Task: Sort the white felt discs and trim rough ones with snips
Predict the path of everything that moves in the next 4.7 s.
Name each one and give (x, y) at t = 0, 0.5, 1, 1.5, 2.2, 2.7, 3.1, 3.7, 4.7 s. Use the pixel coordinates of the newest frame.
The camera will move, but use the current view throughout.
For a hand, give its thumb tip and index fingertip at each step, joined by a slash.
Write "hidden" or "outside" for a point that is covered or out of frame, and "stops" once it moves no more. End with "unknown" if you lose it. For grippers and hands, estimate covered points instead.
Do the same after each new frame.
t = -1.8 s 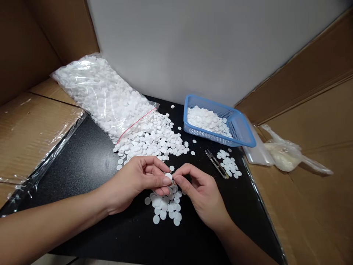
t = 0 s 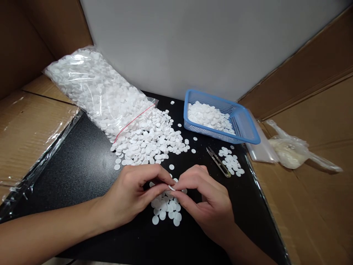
metal thread snips: (219, 163) (219, 163) (219, 163) (216, 158) (170, 179) (169, 179) (169, 181) (169, 181) (168, 187)
white felt disc: (172, 188) (171, 191) (170, 184) (167, 184) (166, 174) (167, 177) (168, 179) (168, 180) (168, 185)
left hand: (172, 185)/(173, 189) (169, 184)/(171, 195) (180, 184)/(168, 181) (173, 182)/(172, 180) (173, 173)/(168, 174) (177, 178)/(174, 177) (177, 180)/(175, 179) (177, 180)/(174, 179) (176, 184)/(176, 187)
right hand: (173, 185)/(176, 194) (176, 185)/(174, 195) (219, 152)/(220, 153) (213, 153)/(218, 156) (186, 178)/(176, 161) (180, 180)/(171, 168) (179, 180)/(170, 169) (181, 179)/(168, 168) (180, 184)/(167, 173)

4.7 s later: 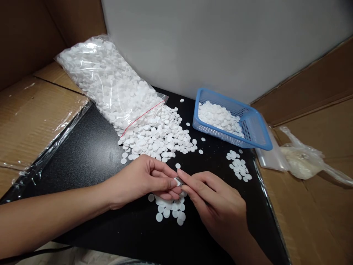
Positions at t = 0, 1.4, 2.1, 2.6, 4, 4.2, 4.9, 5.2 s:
metal thread snips: (184, 184) (229, 161) (230, 161) (228, 166) stops
large handful of white felt discs: (171, 208) (171, 208) (171, 208) (167, 198) (221, 113) hidden hidden hidden
small handful of white felt discs: hidden hidden hidden hidden (169, 192) (169, 192) (170, 185) (178, 184)
left hand: (186, 182)/(184, 184) (178, 189)/(182, 189) (177, 187)/(176, 196) (169, 161)/(171, 174) (147, 130)/(150, 147) (152, 136)/(154, 147) (148, 141)/(154, 144) (149, 139)/(154, 141)
right hand: (189, 182)/(176, 170) (222, 158)/(219, 150) (223, 155)/(224, 152) (156, 230)/(164, 173) (218, 98)/(212, 100) (227, 103)/(215, 103) (169, 184)/(163, 184) (167, 185)/(171, 174)

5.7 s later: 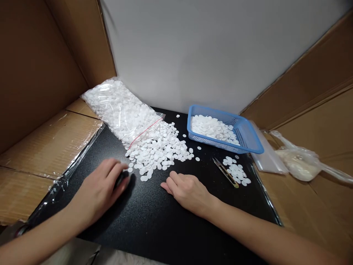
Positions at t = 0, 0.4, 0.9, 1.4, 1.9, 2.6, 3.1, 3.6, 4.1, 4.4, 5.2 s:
left hand: (130, 177)/(129, 169) outside/(158, 208) (178, 264)/(191, 209) outside (167, 175)/(162, 148) (170, 174)/(168, 144) (171, 196)/(180, 170) (174, 208)/(184, 184) (176, 197)/(182, 190) (175, 197)/(182, 191) (174, 195)/(180, 196)
right hand: (162, 184)/(173, 189) (167, 172)/(177, 182) (217, 113)/(215, 117) (205, 119)/(204, 125) (160, 166)/(160, 148) (177, 170)/(175, 158) (191, 184)/(179, 180) (193, 174)/(187, 173) (192, 177)/(190, 178) (189, 178)/(187, 179) (187, 180)/(186, 180)

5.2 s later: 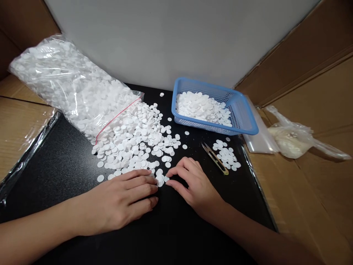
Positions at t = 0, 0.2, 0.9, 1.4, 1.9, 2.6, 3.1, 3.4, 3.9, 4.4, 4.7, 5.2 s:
white felt disc: hidden hidden hidden (156, 198) (159, 196) (184, 164) hidden hidden hidden hidden hidden hidden
white felt disc: hidden hidden hidden hidden hidden (174, 174) (174, 174) (173, 177) (161, 188) stops
white felt disc: hidden hidden hidden hidden hidden hidden hidden hidden (154, 193) (150, 198) (148, 203) (148, 203)
left hand: (150, 207)/(159, 203) (152, 220)/(161, 219) (144, 180)/(150, 183) (164, 208)/(153, 205) (157, 184)/(148, 206) (156, 191)/(145, 203) (152, 201)/(163, 179) (150, 206)/(158, 184) (137, 208)/(159, 191) (138, 208)/(154, 197) (136, 192)/(147, 186) (145, 194)/(139, 196)
right hand: (170, 178)/(168, 178) (174, 179)/(176, 182) (163, 185)/(164, 186) (160, 196)/(160, 203) (162, 193)/(168, 192) (190, 164)/(187, 165) (194, 163)/(189, 165) (176, 176)/(173, 178) (166, 190)/(162, 191) (161, 199)/(160, 197) (165, 192)/(168, 196) (177, 178)/(176, 183)

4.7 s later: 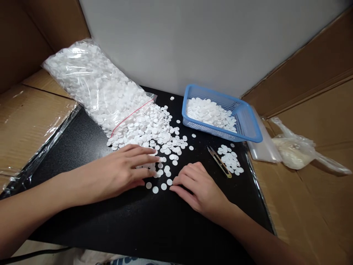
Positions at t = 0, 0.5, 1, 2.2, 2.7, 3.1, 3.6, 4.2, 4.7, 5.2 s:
left hand: (147, 180)/(156, 177) (154, 184)/(148, 186) (153, 181)/(155, 181) (149, 168)/(157, 166) (158, 176)/(158, 178) (157, 182)/(156, 186) (150, 161)/(151, 166) (168, 185)/(159, 189) (164, 180)/(160, 185) (169, 181)/(160, 190)
right hand: (173, 184)/(174, 188) (184, 173)/(182, 177) (175, 183)/(169, 180) (178, 178)/(169, 186) (168, 183)/(171, 184) (176, 171)/(179, 176) (177, 169)/(172, 169) (165, 180)/(167, 188) (163, 180)/(166, 185) (172, 164)/(173, 180)

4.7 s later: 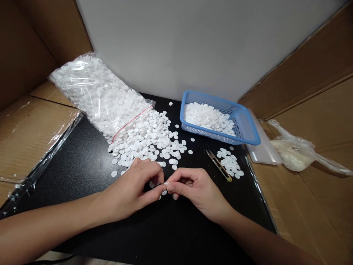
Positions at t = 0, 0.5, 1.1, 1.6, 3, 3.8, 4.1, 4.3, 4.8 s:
left hand: (164, 185)/(160, 190) (169, 186)/(160, 195) (172, 186)/(162, 196) (157, 188)/(162, 190) (146, 166)/(151, 169) (156, 176)/(154, 178) (157, 176)/(157, 178) (148, 161)/(150, 166) (149, 172)/(152, 176)
right hand: (163, 185)/(166, 190) (172, 169)/(172, 185) (166, 180)/(167, 193) (167, 190)/(169, 181) (192, 163)/(189, 167) (180, 175)/(181, 182) (179, 170)/(176, 173) (176, 175)/(175, 181) (166, 176)/(159, 174)

